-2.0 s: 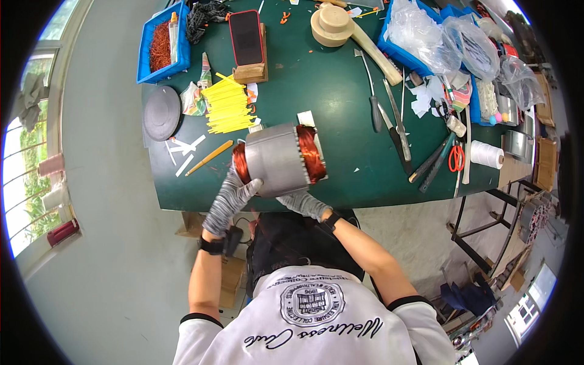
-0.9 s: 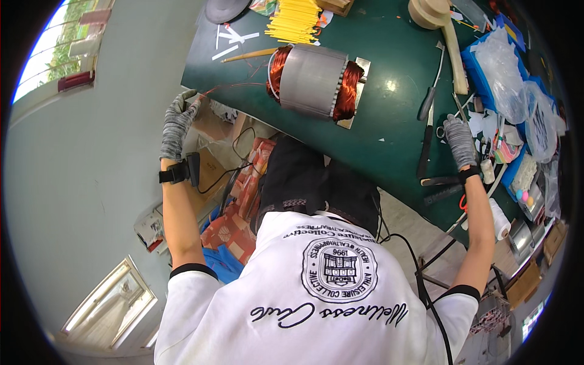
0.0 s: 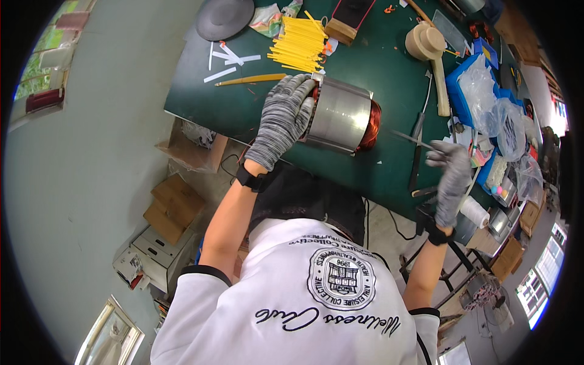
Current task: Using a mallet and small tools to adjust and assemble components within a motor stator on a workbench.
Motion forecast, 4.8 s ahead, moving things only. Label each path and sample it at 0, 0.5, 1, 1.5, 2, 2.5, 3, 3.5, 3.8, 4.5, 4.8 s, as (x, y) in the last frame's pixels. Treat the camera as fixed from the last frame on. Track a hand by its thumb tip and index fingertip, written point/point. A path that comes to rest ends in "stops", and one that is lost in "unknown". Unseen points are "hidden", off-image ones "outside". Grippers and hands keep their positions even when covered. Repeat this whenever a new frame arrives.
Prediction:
motor stator with copper windings: (338, 115) (347, 117) (353, 118) (348, 117) (330, 106) (336, 110) (339, 114) (341, 115) (331, 112) (341, 115) (348, 119)
thin flat metal tool: (415, 141) (395, 122) (384, 108) (403, 123) (416, 105) (311, 83) (340, 122) (358, 150) (366, 164) (425, 131) (396, 117)
left hand: (308, 100)/(312, 80) (326, 111)/(332, 91) (353, 116)/(356, 91) (345, 113)/(348, 88) (373, 122)/(371, 99) (385, 132)/(383, 109) (392, 121)/(395, 108) (308, 148)/(299, 136) (298, 125)/(294, 117) (333, 105)/(329, 79) (341, 111)/(342, 87)
right hand: (461, 145)/(443, 148) (453, 104)/(431, 120) (420, 69)/(404, 92) (466, 123)/(444, 140) (507, 113)/(475, 126) (344, 27)/(356, 69) (242, 50)/(266, 58) (384, 158)/(383, 155) (359, 150)/(360, 155) (497, 128)/(455, 137) (427, 80)/(408, 106)

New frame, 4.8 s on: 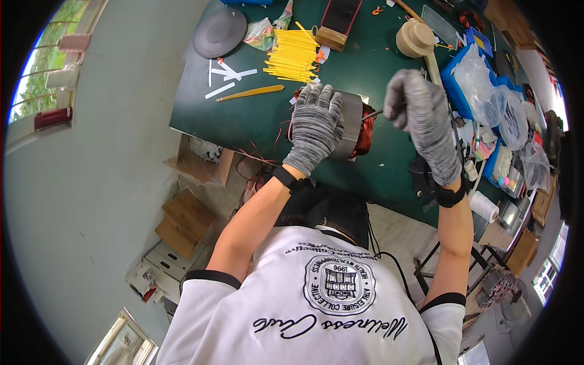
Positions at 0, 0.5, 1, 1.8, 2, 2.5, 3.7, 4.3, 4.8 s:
motor stator with copper windings: (345, 125) (342, 125) (321, 117) (322, 114) (334, 121) (330, 123) (341, 123) (326, 114) (331, 116)
thin flat metal tool: (374, 114) (409, 111) (314, 92) (358, 83) (366, 113) (377, 176) (393, 146) (317, 118) (308, 123)
left hand: (335, 117)/(334, 94) (335, 121)/(332, 94) (370, 133)/(370, 108) (362, 138)/(366, 116) (317, 145)/(299, 113) (300, 108)/(302, 113) (336, 123)/(337, 100) (379, 137)/(376, 107) (384, 136)/(382, 107)
right hand: (406, 74)/(393, 103) (487, 102)/(459, 118) (334, 32)/(340, 70) (397, 46)/(389, 65) (410, 135)/(409, 129) (365, 126)/(371, 140) (458, 160)/(436, 173) (355, 91)/(361, 119) (342, 126)/(347, 138)

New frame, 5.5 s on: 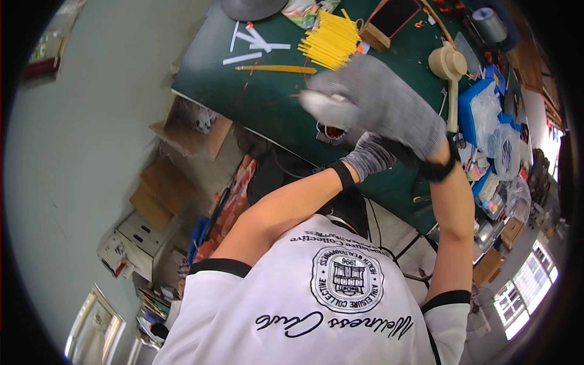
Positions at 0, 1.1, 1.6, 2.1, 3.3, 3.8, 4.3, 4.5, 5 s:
motor stator with copper windings: (336, 131) (346, 111) (367, 124) (369, 125) (355, 150) (341, 157) (344, 142) (352, 141) (364, 138)
metal roller stand: (340, 138) (340, 138) (340, 138) (340, 138) (340, 138) (362, 91) (427, 96) stops
left hand: (403, 152)/(409, 138) (314, 136)/(306, 90) (228, 110)/(233, 88) (338, 109)/(330, 95) (337, 134)/(331, 146) (321, 148)/(318, 155) (330, 111)/(331, 125) (333, 112)/(337, 124) (337, 128)/(329, 125)
right hand: (336, 101)/(339, 95) (434, 181)/(434, 177) (404, 155)/(394, 145) (392, 142)/(386, 142) (377, 173)/(375, 169) (371, 117)/(377, 106) (406, 135)/(411, 131) (373, 160)/(368, 156) (390, 145)/(383, 145)

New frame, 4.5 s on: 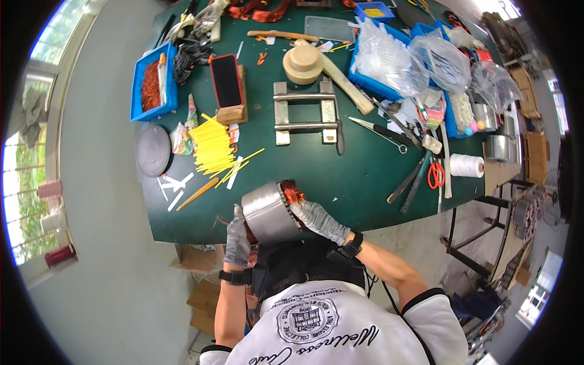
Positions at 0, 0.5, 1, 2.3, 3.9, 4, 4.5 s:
motor stator with copper windings: (270, 212) (276, 202) (277, 199) (296, 213) (287, 194) (284, 192) (273, 187)
long white tapping stick: (446, 160) (446, 160) (443, 152) (297, 198) (295, 176) (297, 167) (296, 161)
left hand: (237, 206)/(254, 207) (246, 215)/(249, 213) (270, 214)/(257, 193) (317, 240)/(300, 218) (293, 206)/(279, 184) (289, 200)/(276, 178) (255, 203)/(257, 198)
right hand: (297, 211)/(294, 211) (296, 190)/(300, 191) (439, 174)/(447, 169) (335, 239)/(333, 210) (324, 214)/(322, 185) (322, 212)/(320, 185) (306, 184)/(314, 157)

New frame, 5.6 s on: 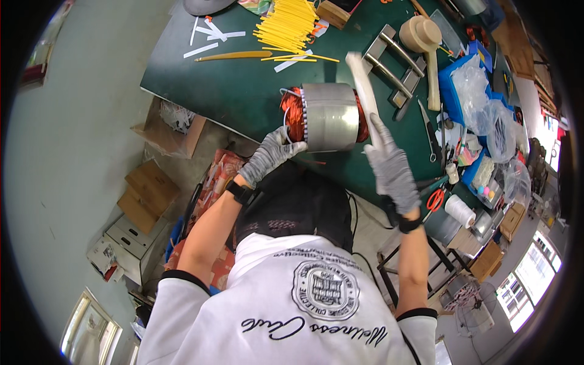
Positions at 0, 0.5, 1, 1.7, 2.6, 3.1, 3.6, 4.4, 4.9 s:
motor stator with copper windings: (327, 117) (325, 117) (323, 101) (323, 100) (315, 108) (317, 111) (311, 102) (313, 90) (310, 80)
long white tapping stick: (367, 102) (367, 103) (428, 82) (376, 98) (350, 87) (382, 79) (389, 65) (353, 51) (352, 66)
left hand: (301, 149)/(302, 137) (303, 141)/(303, 131) (295, 129)/(296, 117) (299, 123)/(296, 126) (262, 126)/(280, 125) (296, 146)/(297, 137) (290, 126)/(286, 127) (283, 89)/(283, 96) (280, 75)/(282, 83)
right hand: (371, 150)/(377, 122) (361, 150)/(370, 120) (386, 138)/(394, 119) (364, 122)/(381, 104) (355, 141)/(358, 106) (372, 139)/(393, 102) (374, 139)/(385, 104) (362, 113)/(365, 77) (347, 124)/(356, 91)

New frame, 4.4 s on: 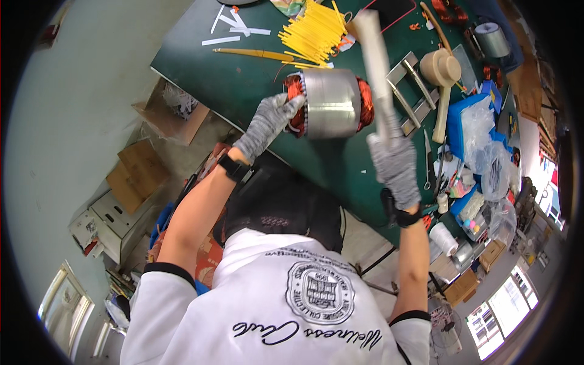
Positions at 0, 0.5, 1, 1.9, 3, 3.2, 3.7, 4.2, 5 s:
motor stator with copper windings: (328, 103) (328, 93) (329, 145) (340, 166) (342, 161) (341, 159) (342, 153) (335, 141) (326, 117)
long white tapping stick: (378, 75) (371, 88) (372, 67) (374, 142) (390, 145) (410, 147) (409, 114) (380, 112) (430, 101)
left hand: (300, 97)/(297, 103) (299, 82)/(299, 90) (297, 138)/(308, 131) (333, 152)/(335, 128) (344, 190)/(346, 167) (341, 187)/(343, 163) (335, 155)/(334, 132) (328, 126)/(327, 112) (297, 120)/(307, 115)
right hand: (374, 137)/(383, 102) (355, 143)/(371, 113) (364, 107)/(366, 97) (370, 188)/(385, 171) (379, 189)/(385, 173) (376, 206)/(388, 189) (387, 172)/(396, 153) (378, 157)/(385, 138) (401, 121)/(410, 122)

